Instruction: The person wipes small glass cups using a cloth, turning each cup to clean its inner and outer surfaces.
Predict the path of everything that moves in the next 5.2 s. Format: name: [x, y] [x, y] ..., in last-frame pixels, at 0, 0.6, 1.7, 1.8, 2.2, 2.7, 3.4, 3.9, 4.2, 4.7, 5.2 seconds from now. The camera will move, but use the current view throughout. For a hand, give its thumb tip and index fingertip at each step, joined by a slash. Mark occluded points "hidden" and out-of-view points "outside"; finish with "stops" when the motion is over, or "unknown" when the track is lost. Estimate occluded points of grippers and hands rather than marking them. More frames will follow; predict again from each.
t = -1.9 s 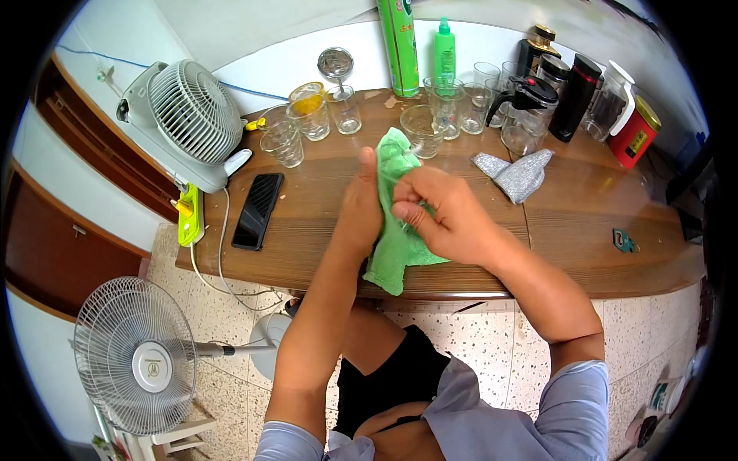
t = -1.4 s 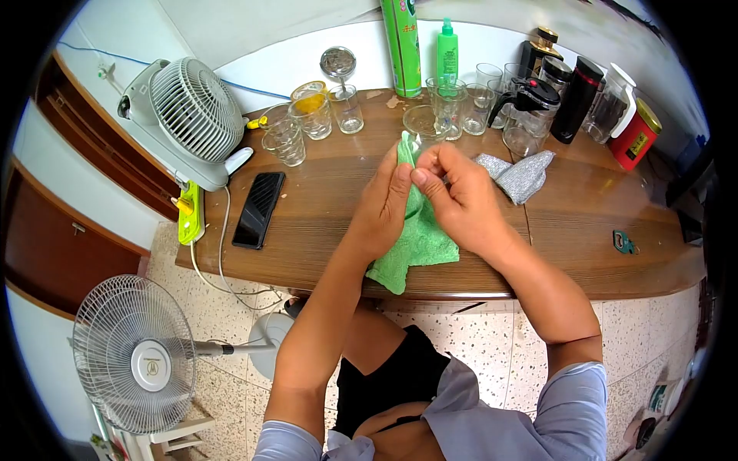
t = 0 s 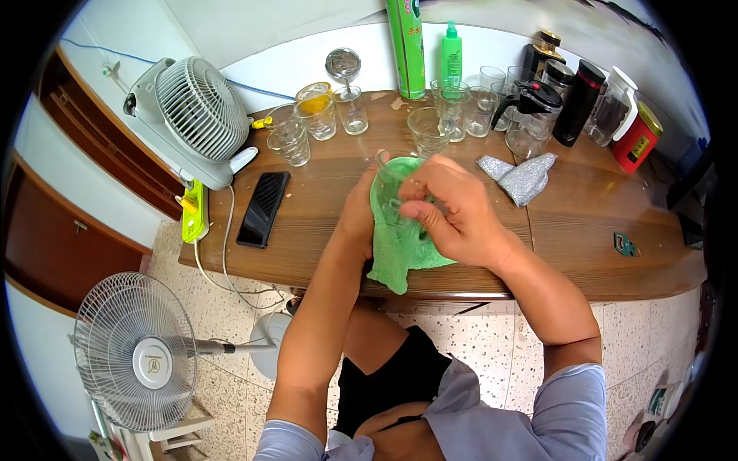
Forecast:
small clear glass cup: [400, 199] [408, 191] [414, 173] [414, 188] [405, 206] [397, 200] [400, 203] [403, 201] [402, 202] [407, 190] [403, 217]
left hand: [373, 151]/[418, 168] [358, 151]/[408, 157] [373, 149]/[420, 163] [382, 154]/[421, 167] [365, 147]/[424, 173] [341, 144]/[437, 170] [355, 139]/[439, 163] [391, 153]/[411, 160] [355, 143]/[434, 179] [352, 148]/[434, 169] [365, 156]/[431, 174]
right hand: [408, 206]/[412, 197] [409, 187]/[414, 187] [413, 188]/[423, 182] [412, 197]/[421, 191] [402, 228]/[416, 218] [409, 223]/[411, 209] [406, 228]/[403, 205] [410, 216]/[398, 185] [407, 226]/[398, 204] [410, 204]/[409, 177] [403, 247]/[412, 229]

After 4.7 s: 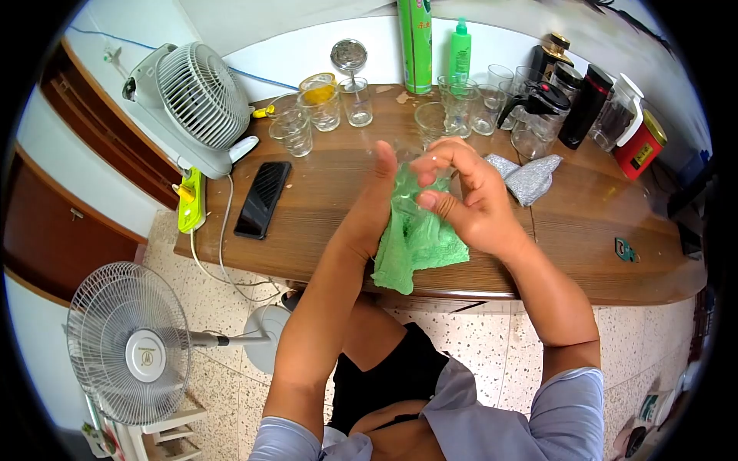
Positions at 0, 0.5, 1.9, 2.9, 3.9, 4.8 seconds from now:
small clear glass cup: [415, 184] [409, 213] [401, 192] [411, 194] stops
left hand: [360, 139]/[441, 165] [374, 148]/[439, 169] [375, 137]/[424, 153] [381, 145]/[415, 150] [383, 140]/[416, 150] [381, 137]/[415, 148]
right hand: [418, 199]/[418, 171] [408, 243]/[419, 225] [414, 219]/[424, 203] [411, 217]/[414, 196] [405, 217]/[410, 177] [408, 209]/[413, 170]

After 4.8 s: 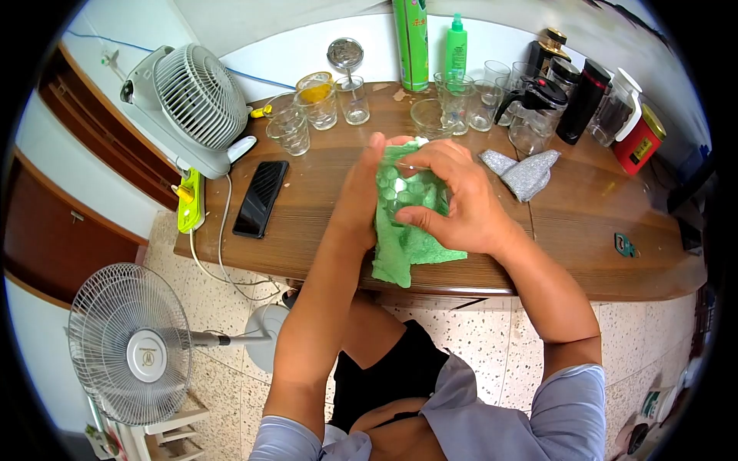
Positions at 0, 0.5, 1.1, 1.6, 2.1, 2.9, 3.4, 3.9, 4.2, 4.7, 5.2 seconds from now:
green cloth: [407, 228] [408, 234] [408, 228] [408, 229] [410, 224] [400, 240] [393, 237] [405, 213] [424, 201] [419, 209] [420, 224]
small clear glass cup: [412, 188] [414, 189] [412, 185] [413, 187] [414, 183] [401, 197] [395, 195] [394, 163] [409, 162] [412, 170] [409, 196]
left hand: [377, 134]/[411, 145] [398, 144]/[416, 142] [383, 144]/[405, 140] [393, 142]/[413, 144] [379, 143]/[403, 143] [370, 146]/[421, 146] [372, 164]/[422, 164] [413, 168]/[382, 126] [421, 168]/[384, 140] [424, 170]/[399, 145] [406, 162]/[420, 166]
right hand: [403, 206]/[408, 166] [401, 217]/[410, 194] [409, 209]/[407, 181] [403, 208]/[410, 169] [407, 207]/[417, 191] [406, 206]/[414, 191] [405, 203]/[401, 170] [417, 171]/[408, 167] [438, 143]/[422, 149] [434, 151]/[408, 140] [417, 174]/[406, 170]

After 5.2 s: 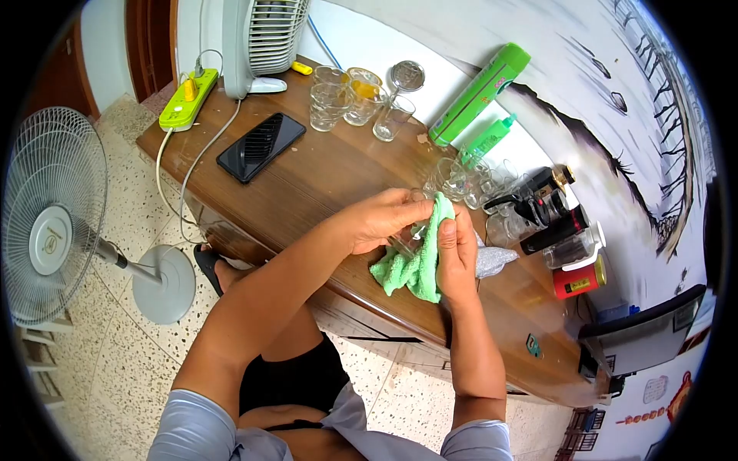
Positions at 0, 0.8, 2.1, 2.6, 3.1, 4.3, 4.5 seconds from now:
green cloth: [421, 257] [420, 259] [429, 256] [419, 244] [410, 207] [406, 213] [409, 215]
small clear glass cup: [413, 228] [419, 221] [419, 225] [418, 201] hidden [406, 182] [401, 193]
left hand: [435, 203]/[431, 210] [430, 173]/[440, 190] [429, 168]/[448, 216] [432, 175]/[425, 173] [407, 153]/[429, 175] [397, 150]/[411, 165] [400, 163]/[413, 173]
right hand: [446, 219]/[430, 209] [447, 222]/[431, 214] [458, 228]/[445, 206] [436, 215]/[455, 180] [362, 248]/[409, 190] [386, 223]/[432, 183] [395, 221]/[434, 185]

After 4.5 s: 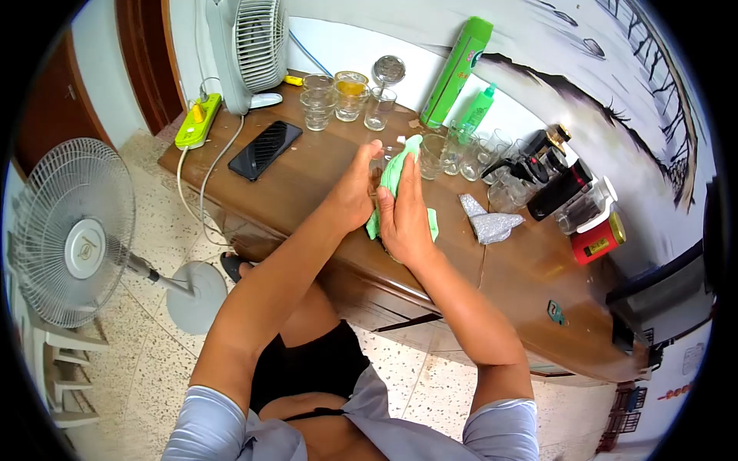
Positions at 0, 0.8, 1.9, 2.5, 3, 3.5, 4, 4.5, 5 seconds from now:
green cloth: [393, 184] [386, 222] [388, 227] [395, 207] [381, 204] [384, 213] [382, 205] [390, 198] [383, 200]
small clear glass cup: [384, 167] [375, 180] [377, 187] [376, 188] [355, 181] [359, 186] [359, 181] [376, 169] [370, 169]
left hand: [376, 139]/[394, 149] [361, 157]/[361, 158] [362, 157]/[364, 158] [381, 178]/[371, 163] [363, 166]/[344, 154] [368, 171]/[347, 156] [366, 170]/[347, 157] [388, 159]/[373, 145] [373, 156]/[364, 142]
right hand: [381, 191]/[412, 154] [391, 196]/[400, 163] [394, 195]/[386, 172] [406, 185]/[398, 164] [375, 217]/[388, 176] [381, 214]/[388, 178] [382, 207]/[388, 170] [400, 183]/[407, 157] [394, 167]/[386, 154]

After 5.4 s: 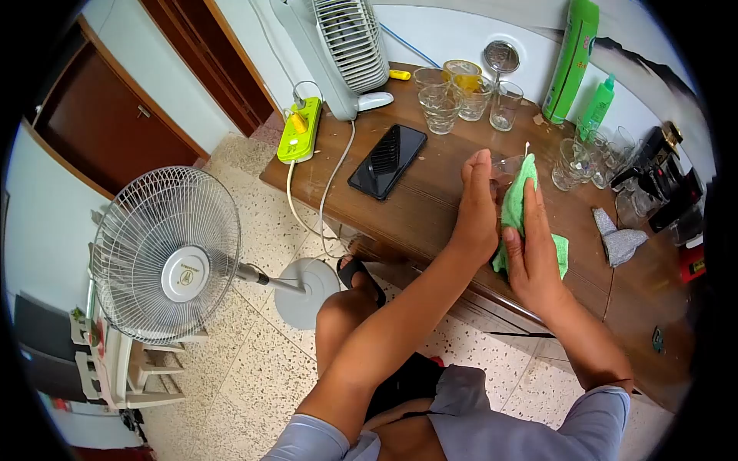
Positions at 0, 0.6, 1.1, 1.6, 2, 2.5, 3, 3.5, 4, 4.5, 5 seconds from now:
green cloth: [518, 211] [520, 211] [530, 220] [531, 221] [532, 224] [528, 227] [533, 236] [547, 237] [540, 240] [540, 245] [549, 243]
small clear glass cup: [503, 187] [502, 194] [515, 207] [518, 201] [524, 208] [515, 201] [522, 205] [536, 211] [530, 215] [529, 217] [536, 220]
left hand: [479, 157]/[490, 153] [484, 165]/[498, 157] [490, 170]/[515, 168] [496, 174]/[514, 164] [492, 176]/[510, 157] [491, 166]/[496, 168] [528, 186]/[524, 181] [522, 184]/[521, 180] [542, 198]/[513, 220] [528, 184]/[515, 197] [530, 189]/[517, 212]
right hand: [513, 225]/[531, 177] [514, 231]/[533, 179] [538, 215]/[549, 170] [518, 230]/[555, 174] [524, 224]/[535, 175] [507, 229]/[545, 174] [558, 199]/[532, 176] [567, 174]/[524, 163] [565, 189]/[530, 168] [552, 192]/[530, 175] [563, 177]/[516, 187]

